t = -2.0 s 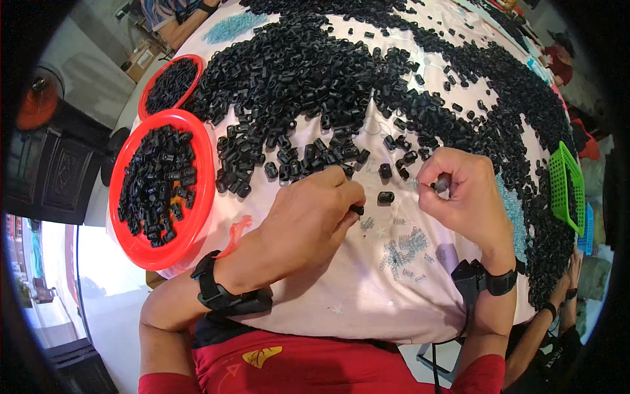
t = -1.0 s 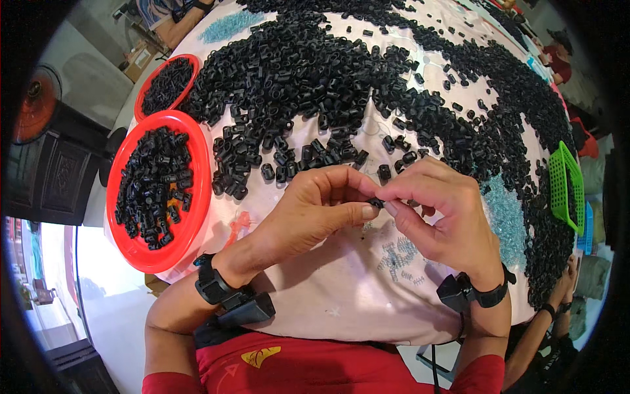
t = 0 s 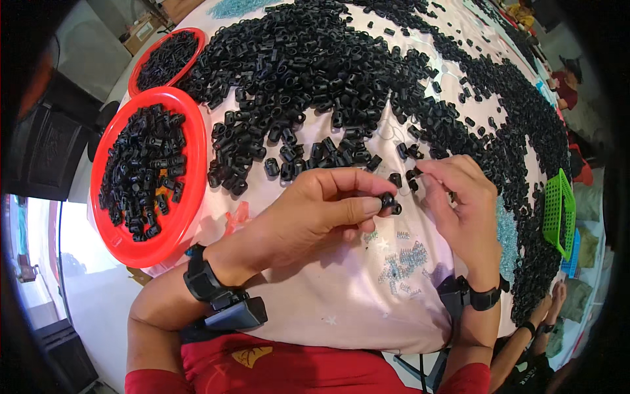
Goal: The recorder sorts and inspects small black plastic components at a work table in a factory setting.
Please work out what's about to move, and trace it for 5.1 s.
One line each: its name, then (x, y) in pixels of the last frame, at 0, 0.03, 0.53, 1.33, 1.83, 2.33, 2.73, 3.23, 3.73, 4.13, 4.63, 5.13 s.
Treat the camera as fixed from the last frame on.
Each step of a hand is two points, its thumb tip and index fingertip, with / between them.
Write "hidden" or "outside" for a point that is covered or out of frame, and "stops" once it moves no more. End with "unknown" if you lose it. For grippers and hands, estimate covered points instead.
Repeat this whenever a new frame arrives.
black plastic cord-lock housing: (386, 200) (384, 201) (382, 204) (382, 202) (382, 206) (382, 214) (378, 221) (378, 230) (383, 233) (385, 208) stops
small black plastic plunger: (412, 183) (412, 183) (414, 173) (396, 202) (392, 206) hidden hidden hidden hidden hidden hidden hidden
left hand: (374, 205)/(391, 194) (375, 205)/(391, 193) (376, 208)/(386, 199) (379, 208)/(387, 194) (379, 212)/(385, 200) (378, 223)/(385, 214) (372, 229)/(379, 222) (373, 234)/(380, 231) (377, 236)/(384, 236) (384, 217)/(386, 210) (388, 212)/(392, 212) (390, 207)/(391, 213)
right hand: (427, 184)/(422, 165) (426, 184)/(422, 165) (418, 183)/(418, 165) (406, 209)/(400, 189) (402, 213)/(393, 193) (398, 219)/(399, 208) (397, 227)/(394, 219) (395, 238)/(394, 227) (397, 240)/(393, 229) (402, 214)/(399, 194) (392, 230)/(386, 190) (378, 228)/(382, 180)

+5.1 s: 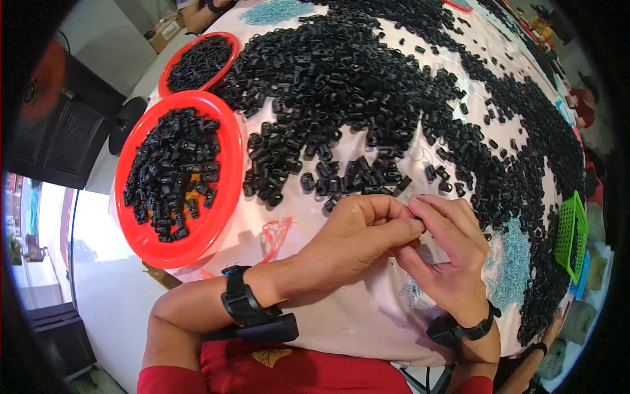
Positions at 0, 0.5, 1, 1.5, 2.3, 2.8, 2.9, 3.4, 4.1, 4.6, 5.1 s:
black plastic cord-lock housing: hidden hidden hidden hidden hidden hidden hidden hidden (386, 199) (389, 199) (407, 221)
left hand: (419, 228)/(420, 233) (407, 223)/(418, 243) (413, 229)/(427, 254) (411, 208)/(431, 237) (168, 142)/(214, 135) (341, 206)/(347, 189) (352, 216)/(362, 197) (362, 221)/(369, 202) (375, 200)/(381, 184) (391, 213)/(396, 195) (398, 238)/(415, 200)
right hand: (405, 246)/(415, 202) (412, 239)/(424, 205) (413, 240)/(421, 207) (414, 229)/(426, 199) (414, 228)/(418, 217) (413, 251)/(413, 242) (422, 243)/(423, 234) (423, 244)/(424, 234) (434, 226)/(436, 219) (436, 224)/(438, 215) (428, 231)/(428, 219)

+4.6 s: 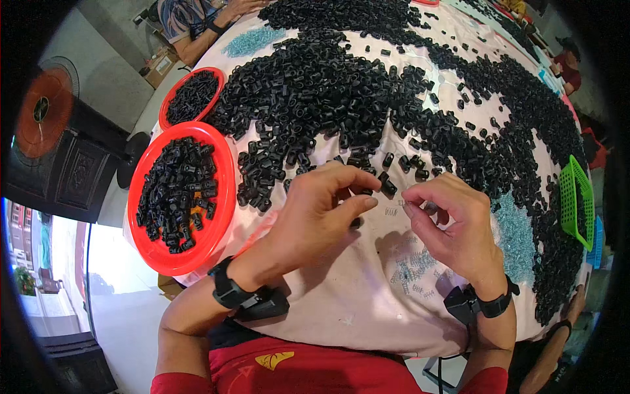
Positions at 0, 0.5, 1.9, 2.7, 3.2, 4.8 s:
black plastic cord-lock housing: (365, 192) (385, 210) (374, 200) (381, 205) (387, 211) (386, 213)
small black plastic plunger: hidden hidden (413, 170) (419, 186) (404, 210) (394, 212)
left hand: (368, 205)/(372, 188) (378, 226)/(390, 189) (370, 209)/(376, 198) (378, 213)/(386, 203) (384, 218)/(393, 206) (379, 221)/(386, 211)
right hand: (413, 208)/(412, 199) (404, 215)/(399, 202) (429, 178)/(418, 155) (431, 192)/(424, 174) (415, 218)/(400, 202) (403, 219)/(399, 205)

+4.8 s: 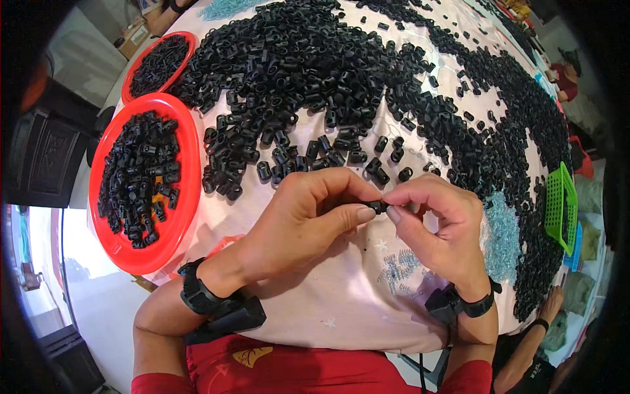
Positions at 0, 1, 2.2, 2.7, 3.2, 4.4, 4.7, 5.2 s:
black plastic cord-lock housing: (376, 207) (366, 220) hidden (382, 195) (388, 204) (387, 203) (400, 201) (386, 209)
left hand: (368, 215)/(375, 204) (356, 226)/(364, 217) (367, 205)/(369, 201) (379, 198)/(385, 203) (382, 204)/(399, 222) (379, 192)/(398, 210) (357, 179)/(384, 192) (384, 215)/(396, 219)
right hand: (395, 214)/(391, 198) (385, 227)/(384, 217) (375, 225)/(380, 196) (379, 222)/(384, 180) (383, 217)/(389, 183) (385, 214)/(390, 182) (386, 212)/(400, 181) (381, 223)/(391, 194)

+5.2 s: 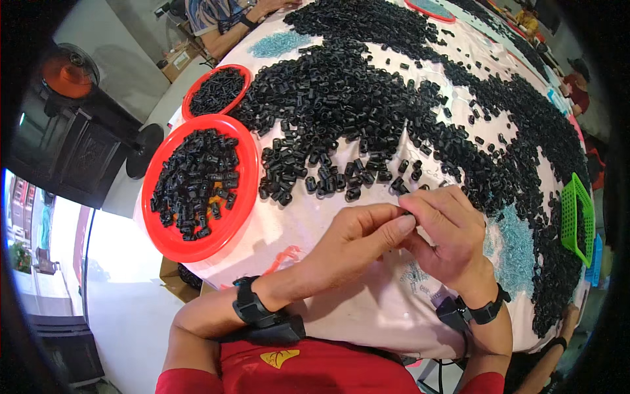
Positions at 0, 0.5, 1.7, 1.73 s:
black plastic cord-lock housing: (407, 215) (321, 178) hidden hidden
left hand: (404, 217)/(416, 226) (313, 179)/(338, 187) (362, 193)/(365, 184) (363, 187)/(365, 178)
right hand: (403, 229)/(409, 200) (393, 245)/(389, 211) (417, 217)/(423, 215) (418, 216)/(423, 214)

